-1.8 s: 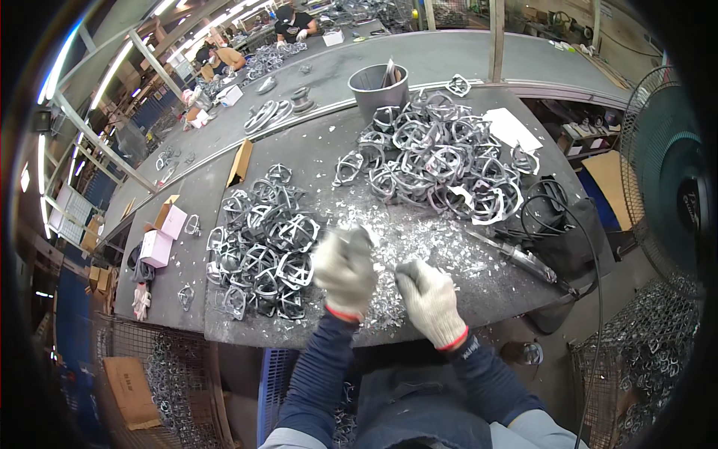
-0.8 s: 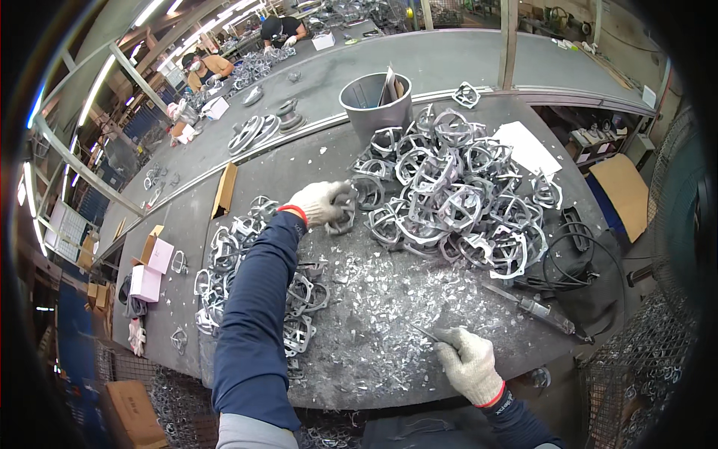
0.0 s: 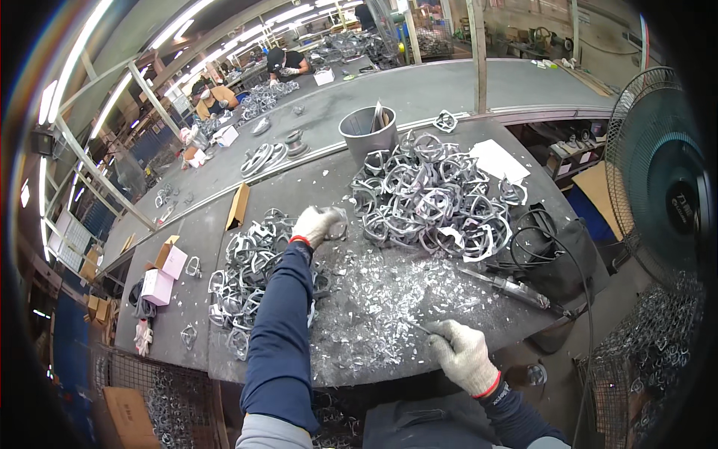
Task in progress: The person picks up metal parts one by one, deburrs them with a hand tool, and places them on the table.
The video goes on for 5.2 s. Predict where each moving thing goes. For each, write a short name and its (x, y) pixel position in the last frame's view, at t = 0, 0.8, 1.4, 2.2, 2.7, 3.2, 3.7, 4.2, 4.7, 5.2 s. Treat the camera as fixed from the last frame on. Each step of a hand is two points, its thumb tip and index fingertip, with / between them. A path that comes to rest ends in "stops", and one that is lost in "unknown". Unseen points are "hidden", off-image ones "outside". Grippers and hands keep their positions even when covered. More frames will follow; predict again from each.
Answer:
thin metal deburring file: (424, 328) (405, 278) (403, 303) (392, 304) (444, 306) (447, 310) (424, 286) (417, 309) (416, 307) (407, 310)
gray metal cage part: (334, 226) (394, 296) (372, 289) (350, 228) (311, 224) hidden hidden hidden hidden hidden
gray metal cage part: hidden hidden hidden (388, 229) (388, 229) (391, 229) (404, 292) (369, 288) (382, 296) (360, 273)
left hand: (336, 214)/(332, 216) (401, 287)/(388, 283) (346, 274)/(349, 277) (358, 215)/(348, 219) (294, 214)/(291, 204) (393, 239)/(389, 216) (380, 268)/(386, 275) (338, 262)/(348, 271) (352, 276)/(357, 282) (353, 263)/(355, 266)
right hand: (432, 339)/(431, 328) (416, 295)/(419, 290) (410, 318)/(420, 316) (400, 310)/(400, 307) (450, 319)/(449, 315) (456, 325)/(453, 320) (436, 300)/(438, 293) (428, 324)/(431, 319) (428, 326)/(432, 321) (409, 316)/(414, 314)

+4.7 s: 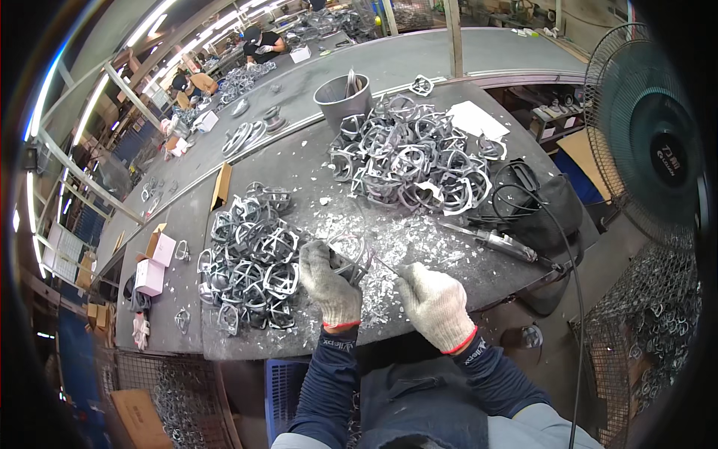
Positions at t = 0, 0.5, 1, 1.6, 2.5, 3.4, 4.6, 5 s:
thin metal deburring file: (386, 266) (377, 270) (411, 270) (415, 268) (403, 272) (376, 248) (396, 267) (419, 261)
gray metal cage part: (350, 259) (325, 238) (277, 200) hidden hidden hidden hidden hidden
gray metal cage part: (341, 165) (341, 165) (341, 165) (341, 165) (325, 205) (369, 263) (261, 186) hidden
left hand: (316, 241)/(322, 247) (316, 228)/(319, 231) (247, 187)/(243, 186) (311, 166)/(312, 157) (322, 199)/(314, 199) (362, 263)/(369, 263) (280, 184)/(260, 184) (290, 181)/(281, 182)
right hand: (400, 285)/(404, 279) (380, 277)/(385, 274) (422, 280)/(422, 273) (424, 277)/(423, 270) (416, 286)/(414, 274) (389, 255)/(400, 254) (403, 277)/(405, 273) (431, 270)/(429, 266)

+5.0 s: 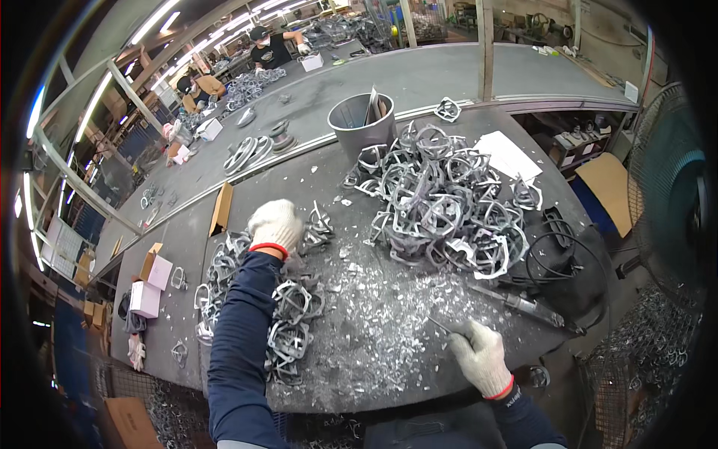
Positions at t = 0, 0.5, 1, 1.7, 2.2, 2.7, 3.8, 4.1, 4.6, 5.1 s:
thin metal deburring file: (442, 327) (428, 321) (409, 307) (412, 339) (406, 332) (400, 324) hidden hidden hidden (355, 310)
gray metal cage part: (359, 178) (338, 173) (366, 296) (383, 356) (431, 375) (400, 368) (397, 372) (422, 325) (400, 258) (272, 197)
left hand: (297, 219)/(287, 217) (332, 173)/(328, 168) (330, 261)/(348, 256) (356, 334)/(363, 332) (411, 368)/(413, 350) (403, 346)/(405, 337) (395, 336)/(398, 341) (424, 287)/(417, 292) (392, 241)/(385, 247) (271, 195)/(263, 197)
right hand: (454, 338)/(453, 331) (440, 331)/(438, 324) (432, 328)/(430, 315) (424, 351)/(431, 346) (425, 338)/(426, 329) (420, 343)/(419, 331) (399, 329)/(403, 327) (420, 292)/(410, 299) (401, 286)/(395, 288) (372, 316)/(362, 316)

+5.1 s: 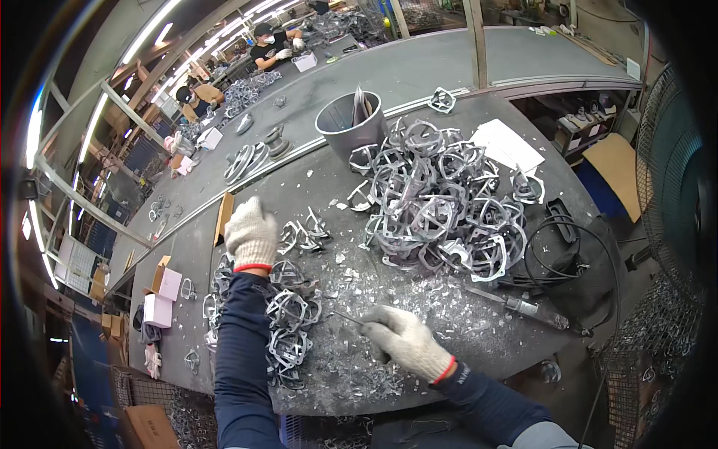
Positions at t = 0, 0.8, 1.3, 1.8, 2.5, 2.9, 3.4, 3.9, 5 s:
thin metal deburring file: (349, 319) (432, 332) (386, 349) hidden hidden (425, 328) (449, 321) (427, 308) (412, 316)
gray metal cage part: (361, 198) (322, 198) (364, 341) (327, 332) (363, 369) (253, 214) hidden hidden hidden
gray metal cage part: (363, 159) (363, 159) (363, 159) (363, 159) (363, 159) (363, 159) (363, 159) (344, 221) (406, 351)
left hand: (265, 207)/(258, 210) (319, 196)/(319, 198) (326, 322)/(341, 313) (307, 312)/(308, 301) (343, 353)/(350, 347) (266, 214)/(262, 206) (348, 165)/(343, 160) (320, 209)/(339, 214) (403, 349)/(400, 353)
right hand: (365, 325)/(357, 323) (444, 348)/(435, 340) (394, 360)/(387, 337) (384, 371)/(391, 366) (379, 338)/(386, 335) (426, 337)/(427, 332) (462, 334)/(459, 328) (441, 327)/(440, 315) (411, 355)/(422, 352)

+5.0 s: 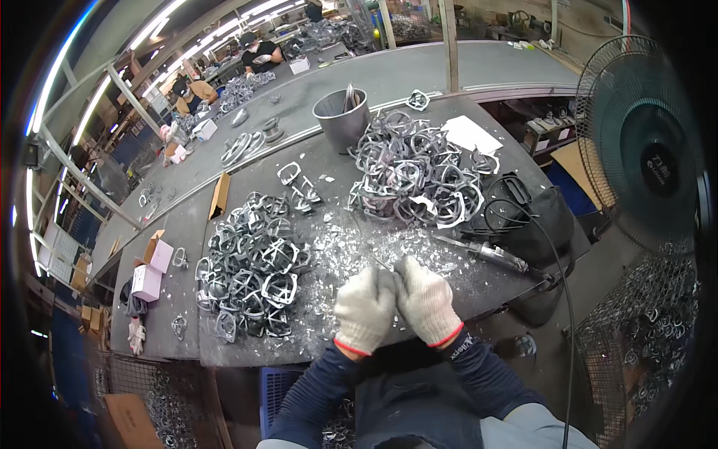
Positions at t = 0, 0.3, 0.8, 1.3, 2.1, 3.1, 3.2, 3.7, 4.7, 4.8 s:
thin metal deburring file: (389, 246) (386, 248) (384, 258) (397, 270) (415, 287) (409, 297) (408, 298) (390, 283) (379, 285) (381, 287)
gray metal cage part: (385, 281) (385, 267) (353, 260) (383, 264) hidden hidden hidden hidden hidden hidden
gray metal cage part: hidden hidden hidden hidden hidden (368, 201) (367, 205) (368, 287) (351, 286) (354, 286)
left hand: (382, 274)/(379, 282) (381, 254)/(380, 263) (317, 238)/(333, 247) (371, 248)/(373, 255) (307, 190)/(304, 186) (362, 200)/(359, 196) (361, 201)/(358, 198) (352, 263)/(357, 263) (324, 266)/(324, 259) (327, 271)/(329, 261)
right hand: (389, 280)/(398, 278) (397, 265)/(403, 262) (400, 274)/(402, 267) (394, 262)/(390, 262) (422, 295)/(418, 294) (423, 308)/(418, 306) (423, 308)/(419, 306) (404, 291)/(404, 286) (388, 299)/(396, 297) (388, 298)/(397, 296)

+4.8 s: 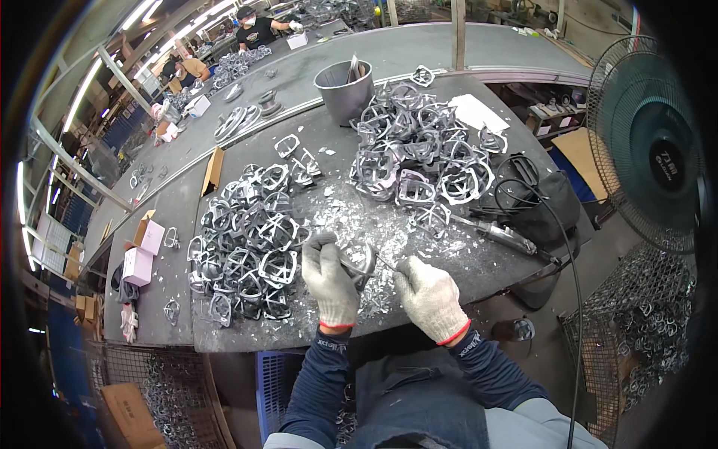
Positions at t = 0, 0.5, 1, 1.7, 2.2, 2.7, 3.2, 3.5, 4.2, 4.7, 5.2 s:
thin metal deburring file: (387, 264) (398, 270) (408, 276) (407, 232) (394, 233) (391, 243) (388, 252) (385, 255) (371, 247) (397, 264) (402, 273)
gray metal cage part: (358, 264) (229, 205) hidden hidden hidden hidden hidden hidden hidden hidden hidden
gray metal cage part: hidden hidden hidden (340, 191) (385, 239) (358, 222) (362, 227) (328, 216) (355, 215) (272, 180) hidden
left hand: (329, 247)/(331, 237) (233, 194)/(238, 191) (282, 168)/(273, 157) (339, 179)/(340, 176) (379, 244)/(383, 231) (346, 212)/(341, 208) (341, 217)/(338, 209) (317, 203)/(310, 198) (348, 210)/(341, 206) (264, 188)/(251, 160) (370, 135)/(356, 140)
right hand: (395, 276)/(404, 274) (379, 293)/(381, 289) (414, 280)/(413, 277) (416, 244)/(417, 239) (402, 239)/(413, 240) (407, 251)/(416, 248) (395, 263)/(405, 261) (398, 267)/(408, 264) (374, 255)/(384, 254) (409, 274)/(410, 271) (409, 280)/(410, 276)

